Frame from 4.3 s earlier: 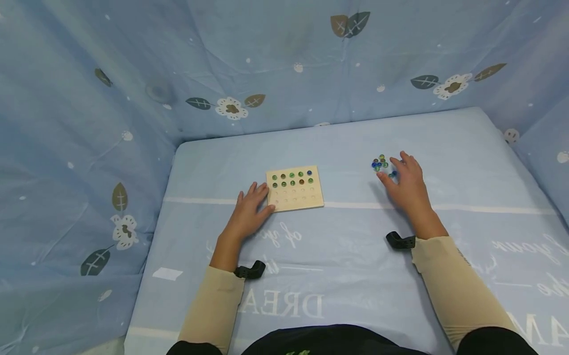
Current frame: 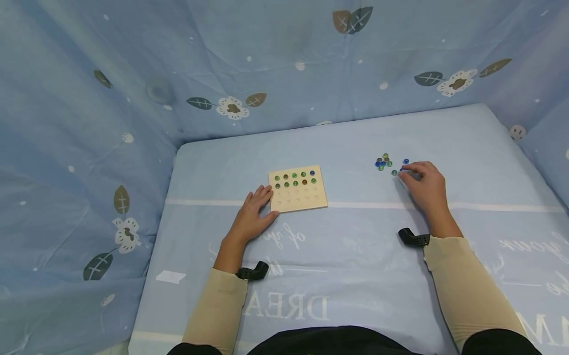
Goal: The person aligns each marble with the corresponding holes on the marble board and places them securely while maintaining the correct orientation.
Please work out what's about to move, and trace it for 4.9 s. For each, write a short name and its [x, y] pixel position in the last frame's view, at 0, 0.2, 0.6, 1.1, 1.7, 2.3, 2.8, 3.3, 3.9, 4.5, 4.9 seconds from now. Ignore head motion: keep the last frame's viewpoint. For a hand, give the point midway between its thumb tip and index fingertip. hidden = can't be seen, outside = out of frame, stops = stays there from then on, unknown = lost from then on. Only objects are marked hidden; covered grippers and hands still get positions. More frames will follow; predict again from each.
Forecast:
blue glass marble: [401, 171] [394, 168] [369, 167] [328, 168] [287, 184] [280, 189] [278, 193] stops
right hand: [399, 169] [392, 169] [365, 169] [324, 169] [284, 185] [276, 190] [275, 193] [275, 195] [274, 194] [274, 194] [285, 180]

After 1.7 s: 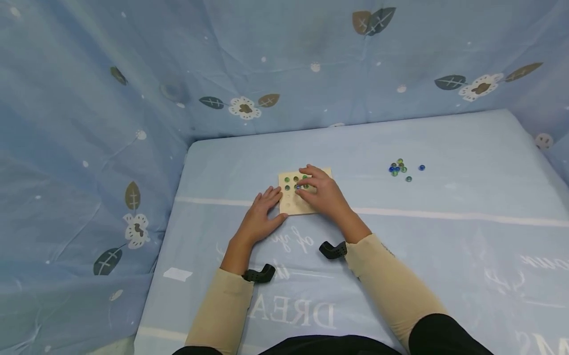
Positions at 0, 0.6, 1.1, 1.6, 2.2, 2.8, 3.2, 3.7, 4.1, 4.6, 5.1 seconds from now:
blue glass marble: [298, 187] [290, 192] [289, 195] stops
right hand: [295, 188] [286, 192] [286, 196] [285, 198] [284, 197] [284, 197] [296, 183] [359, 155] [407, 153] [402, 158] [401, 158]

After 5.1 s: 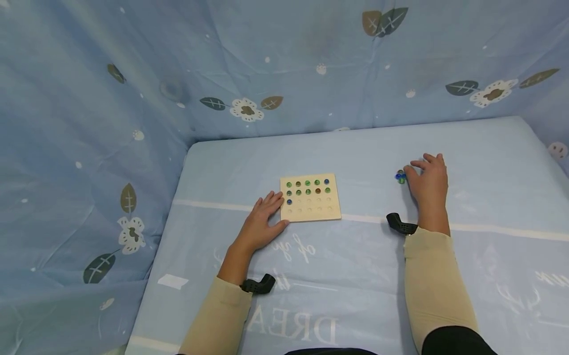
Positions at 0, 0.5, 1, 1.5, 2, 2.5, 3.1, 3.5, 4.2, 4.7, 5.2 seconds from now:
yellow-green glass marble: [407, 168] [407, 167] [406, 168] [406, 168] [406, 167] [406, 166] [387, 160] [365, 162] [318, 182] [295, 199] [291, 208]
right hand: [409, 164] [406, 165] [406, 166] [406, 167] [406, 168] [407, 165] [385, 158] [361, 163] [314, 182] [291, 202] [287, 209]

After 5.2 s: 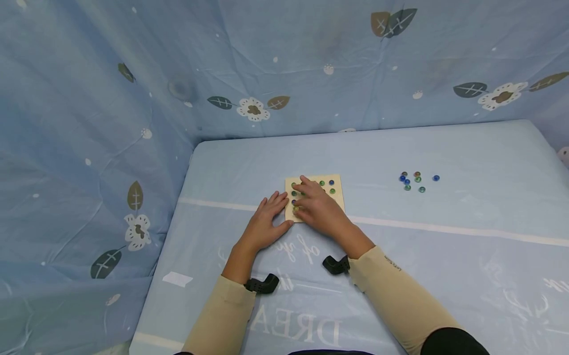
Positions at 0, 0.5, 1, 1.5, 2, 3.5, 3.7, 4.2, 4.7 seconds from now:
right hand: [292, 209] [292, 211] [291, 211] [292, 210] [295, 198] [372, 161] [386, 158] [410, 158] [410, 166]

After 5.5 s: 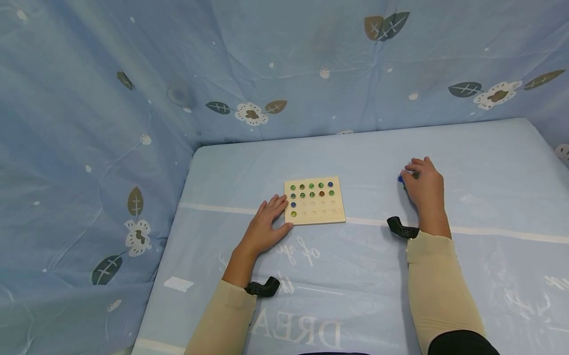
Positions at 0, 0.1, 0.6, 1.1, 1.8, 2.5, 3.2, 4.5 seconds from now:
blue glass marble: [400, 178] [400, 178] [400, 178] [397, 176] [396, 177] [394, 176] [376, 169] [318, 190]
right hand: [404, 168] [404, 169] [401, 173] [396, 176] [393, 177] [392, 175] [373, 168] [313, 191]

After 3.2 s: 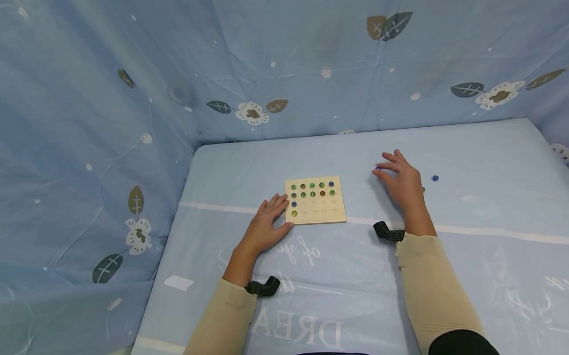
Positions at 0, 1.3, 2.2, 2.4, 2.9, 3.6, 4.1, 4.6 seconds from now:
blue glass marble: [377, 169] [319, 190] [303, 202] stops
right hand: [374, 168] [314, 191] [298, 204] [298, 205] [298, 205] [299, 202] [316, 187] [326, 181]

